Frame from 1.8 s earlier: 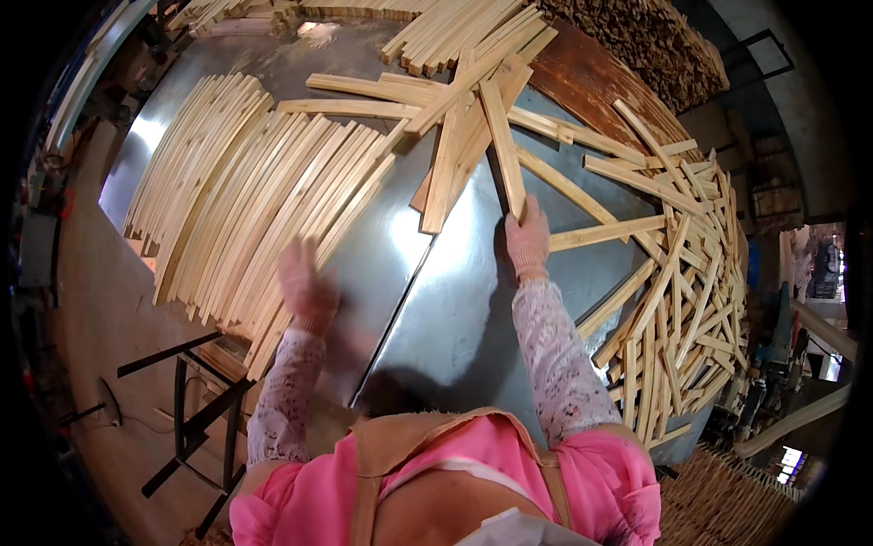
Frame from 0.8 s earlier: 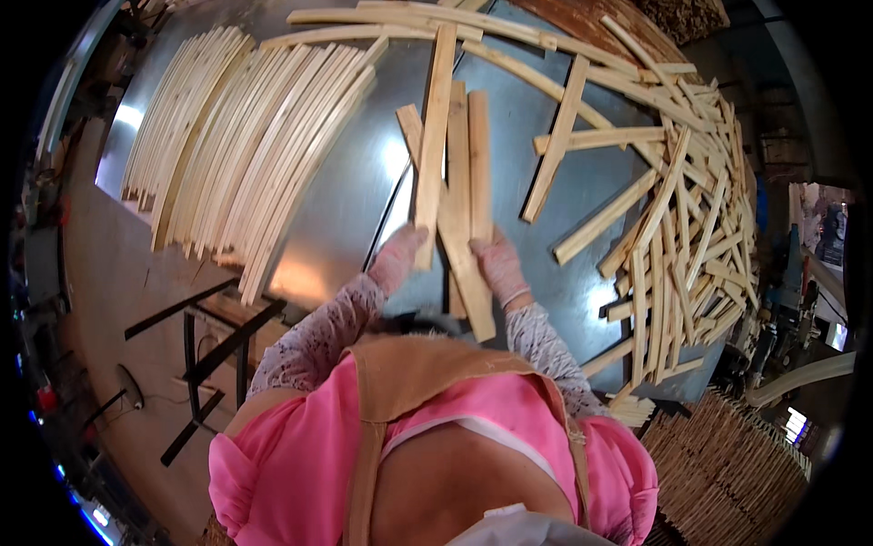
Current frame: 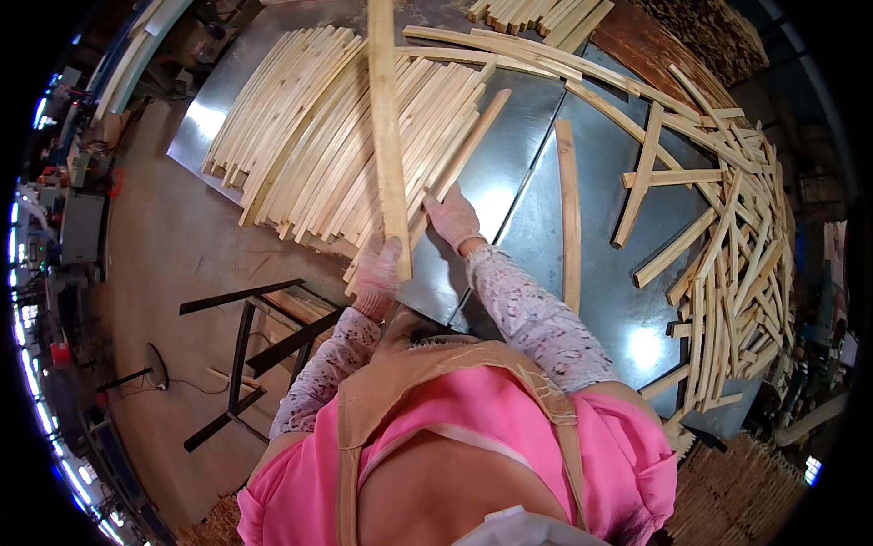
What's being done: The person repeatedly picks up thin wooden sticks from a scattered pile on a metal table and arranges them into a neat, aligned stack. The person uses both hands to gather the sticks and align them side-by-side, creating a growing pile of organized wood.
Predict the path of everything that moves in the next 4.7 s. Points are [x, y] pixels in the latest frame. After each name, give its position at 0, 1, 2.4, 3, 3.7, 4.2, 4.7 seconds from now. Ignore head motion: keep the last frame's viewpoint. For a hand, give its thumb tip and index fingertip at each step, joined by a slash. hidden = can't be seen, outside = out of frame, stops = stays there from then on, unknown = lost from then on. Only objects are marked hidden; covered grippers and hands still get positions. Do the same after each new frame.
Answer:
long flat wooden stick: [386, 136] [300, 110] [297, 118] hidden hidden hidden hidden
knotted wooden stick: [464, 147] [464, 186] hidden hidden hidden hidden hidden
tan wooden stick: [569, 212] [560, 216] [450, 190] [447, 173] stops
pair of long wooden sticks: [477, 52] [477, 52] [477, 52] [477, 52] [486, 57] [515, 26] [490, 30]
small bunch of short wooden sticks: [559, 57] [559, 57] [559, 57] [559, 57] [513, 67] [542, 34] [586, 64]
left hand: [394, 237]/[398, 235] [297, 156]/[283, 144] [308, 170]/[300, 160] [290, 184]/[268, 152] [459, 69]/[469, 42] [485, 24]/[489, 11] [439, 19]/outside
right hand: [427, 199]/[448, 196] [539, 236]/[563, 228] [421, 218]/[460, 195] [519, 116]/[526, 103] [570, 80]/[573, 75] [590, 48]/[591, 39] [636, 86]/[638, 76]

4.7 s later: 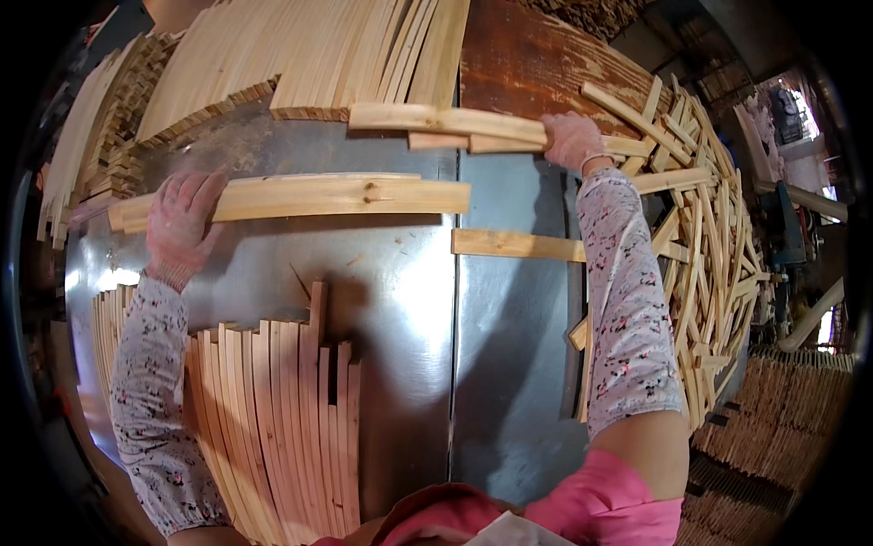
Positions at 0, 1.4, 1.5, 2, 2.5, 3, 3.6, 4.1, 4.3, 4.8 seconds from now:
flat wooden stick with dark grain: [591, 313] [591, 313] [591, 313] [591, 313] [591, 313] [591, 313] [591, 313] [591, 313] [576, 289] [514, 376]
pair of long wooden sticks: [293, 198] [358, 489] [346, 489] [346, 489] [346, 489] [346, 489] hidden hidden hidden hidden
small bunch of short wooden sticks: [457, 127] [405, 486] [410, 494] [439, 470] [388, 489] [383, 492] [385, 510] [385, 510] hidden hidden
left hand: [215, 224]/[213, 175] [403, 532]/[367, 507] [412, 539]/[393, 512] [403, 526]/[382, 508] [397, 523]/[347, 517] [391, 519]/[359, 507] [234, 489]/[216, 482] [244, 493]/[211, 473] [389, 459]/[363, 429] [483, 461]/[436, 452]
right hand: [547, 149]/[543, 127] [401, 521]/[390, 510] [408, 522]/[397, 514] [439, 509]/[448, 478] [390, 448]/[391, 417] [352, 403]/[369, 348] [376, 497]/[368, 466] [535, 397]/[555, 376] [580, 377]/[599, 351] [614, 271]/[611, 252]

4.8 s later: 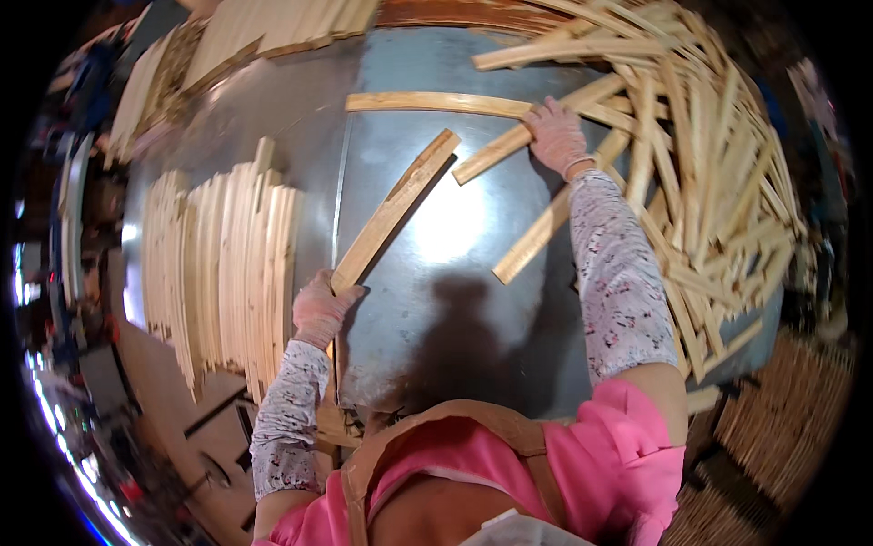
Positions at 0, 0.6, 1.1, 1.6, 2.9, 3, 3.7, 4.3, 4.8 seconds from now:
flat wooden stick with dark grain: [396, 209] [328, 263] [253, 336] [266, 333] hidden hidden hidden hidden hidden
long pale wooden stick: [443, 102] [400, 123] [324, 291] [316, 258] hidden hidden hidden hidden hidden
pale wooden stick: [532, 130] [398, 106] [299, 262] [305, 255] hidden hidden hidden hidden hidden
small bunch of pale wooden sticks: hidden hidden hidden hidden [751, 350] [751, 350] [687, 300] [685, 351] [668, 341]
flat pale wooden stick: hidden hidden hidden hidden hidden hidden [643, 215] [616, 227] [610, 236]
pair of slender wooden sticks: hidden hidden hidden hidden hidden hidden [556, 209] [556, 209] [596, 131]
left hand: [363, 290]/[332, 277] [348, 324]/[339, 312] [279, 376]/[281, 361] [287, 366]/[292, 350] [654, 424]/[666, 415] [656, 422]/[666, 413] [626, 345]/[620, 337] [626, 217]/[612, 211] [604, 193]/[595, 190]
right hand: [532, 136]/[523, 116] [448, 137]/[440, 126] [301, 291]/[314, 290] [300, 271]/[323, 264] [683, 415]/[679, 414] [691, 416]/[687, 415] [692, 338]/[705, 312] [683, 414]/[698, 394] [633, 404]/[648, 380]

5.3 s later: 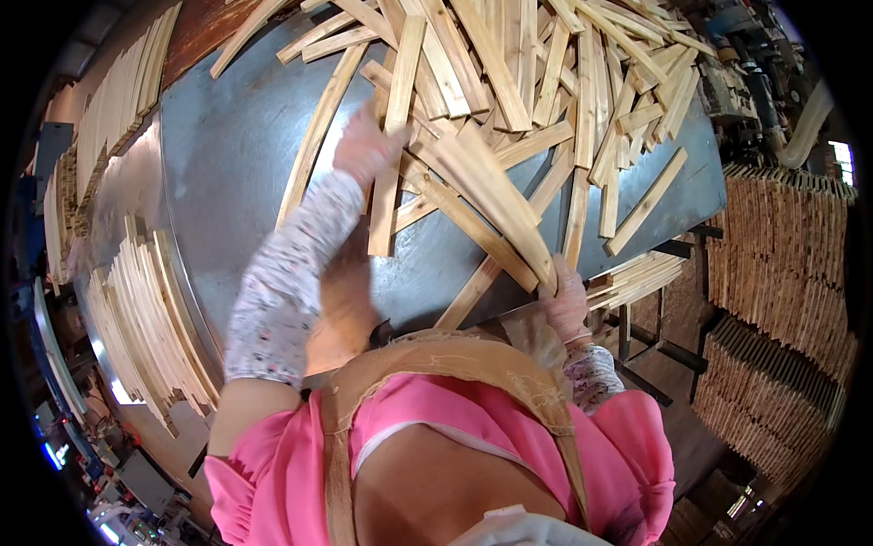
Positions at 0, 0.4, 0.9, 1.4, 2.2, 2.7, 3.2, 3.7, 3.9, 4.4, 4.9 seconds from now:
small bunch of pale wooden sticks: [498, 198] [497, 216] [408, 214] [208, 266] [201, 294] hidden hidden hidden hidden hidden hidden
flat pale wooden stick: [394, 136] [394, 136] [394, 136] [394, 136] [356, 174] [188, 306] [192, 315] hidden hidden hidden hidden
pair of slender wooden sticks: [316, 130] [331, 76] [249, 260] [164, 346] [164, 346] hidden hidden hidden hidden hidden hidden
bunch of tan wooden sticks: hidden hidden [470, 201] [470, 201] [470, 201] [470, 201] [467, 174] [584, 228] [587, 238] [603, 265] [593, 248]
bunch of long wooden sticks: hidden hidden hidden hidden hidden hidden [363, 145] [341, 166] [359, 215] [486, 170] [525, 267]
left hand: [406, 124]/[368, 92] [325, 158]/[310, 133] [271, 288]/[273, 267] [234, 334]/[221, 332] [231, 363]/[203, 360] [217, 366]/[200, 364] [323, 252]/[302, 222] [306, 265]/[294, 235] [310, 315]/[300, 283] [413, 235]/[403, 203] [446, 320]/[450, 278]
right hand: [544, 286]/[558, 254] [531, 309]/[543, 275] [475, 282]/[470, 238] [230, 335]/[241, 318] [413, 255]/[418, 216] [234, 384]/[223, 363] [492, 214]/[506, 165] [546, 293]/[587, 271] [554, 278]/[596, 268] [603, 247]/[609, 245] [555, 305]/[591, 286]

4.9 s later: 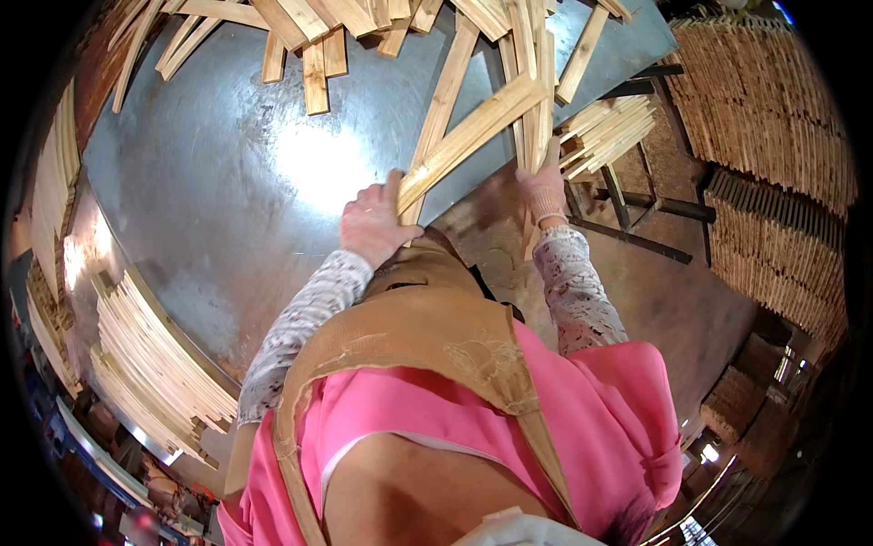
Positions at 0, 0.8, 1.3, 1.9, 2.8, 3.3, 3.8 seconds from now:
bunch of tan wooden sticks: [536, 96] [246, 253] [218, 254] [196, 279] [183, 320] [189, 324] hidden
bunch of long wooden sticks: [467, 136] [234, 245] [224, 250] [209, 274] [202, 317] [196, 325] hidden
left hand: [404, 224]/[391, 179] [271, 300]/[256, 271] [263, 283]/[237, 289] [205, 307]/[218, 280] [257, 347]/[223, 344] [181, 407]/[174, 412] [173, 416]/[159, 427]
right hand: [522, 171]/[554, 141] [284, 279]/[279, 245] [258, 269]/[275, 243] [220, 275]/[230, 267] [219, 326]/[230, 319] [206, 330]/[200, 284] [211, 321]/[201, 279]

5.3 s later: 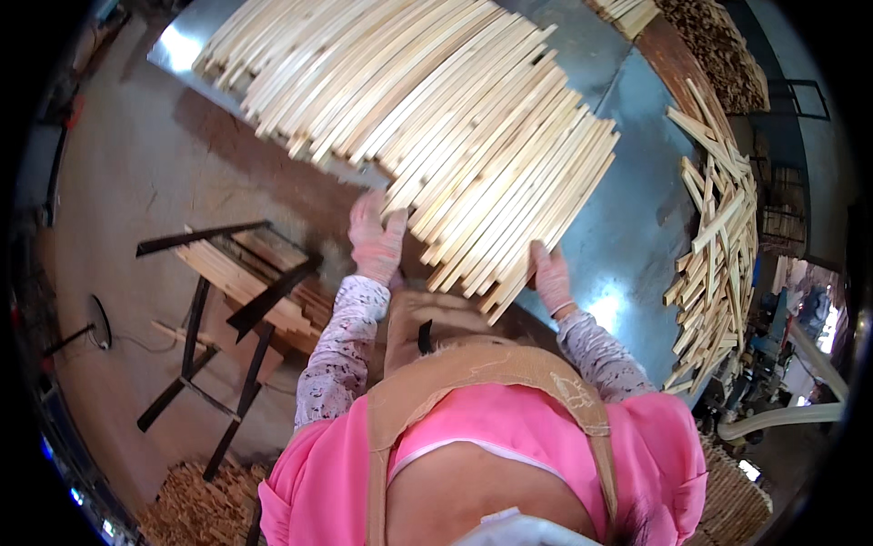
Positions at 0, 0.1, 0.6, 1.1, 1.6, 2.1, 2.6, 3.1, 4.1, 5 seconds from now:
wide batch of aligned wooden sticks: [498, 184] [508, 184] [545, 189] [614, 144] [610, 114] [515, 203] [515, 209] [474, 91] [417, 69] [417, 69]
extra-long wooden sticks: hidden hidden hidden hidden hidden [659, 172] [659, 172] [659, 172] [588, 127] [573, 170]
short pale wooden stick: hidden hidden hidden hidden hidden hidden hidden hidden [698, 169] [690, 193]
left hand: [396, 219]/[375, 197] [402, 211]/[388, 197] [516, 147]/[485, 124] [605, 97]/[588, 68] [596, 103]/[580, 56] [450, 206]/[447, 185] [490, 205]/[467, 165] [416, 64]/[401, 40] [323, 10]/[330, 7] [596, 201]/[574, 175]
right hand: [540, 244]/[545, 237] [541, 245]/[545, 235] [600, 193]/[604, 186] [670, 175]/[687, 157] [666, 204]/[688, 185] [558, 284]/[573, 259] [558, 254]/[572, 237] [528, 134]/[549, 123] [579, 109]/[591, 99] [668, 182]/[662, 183]

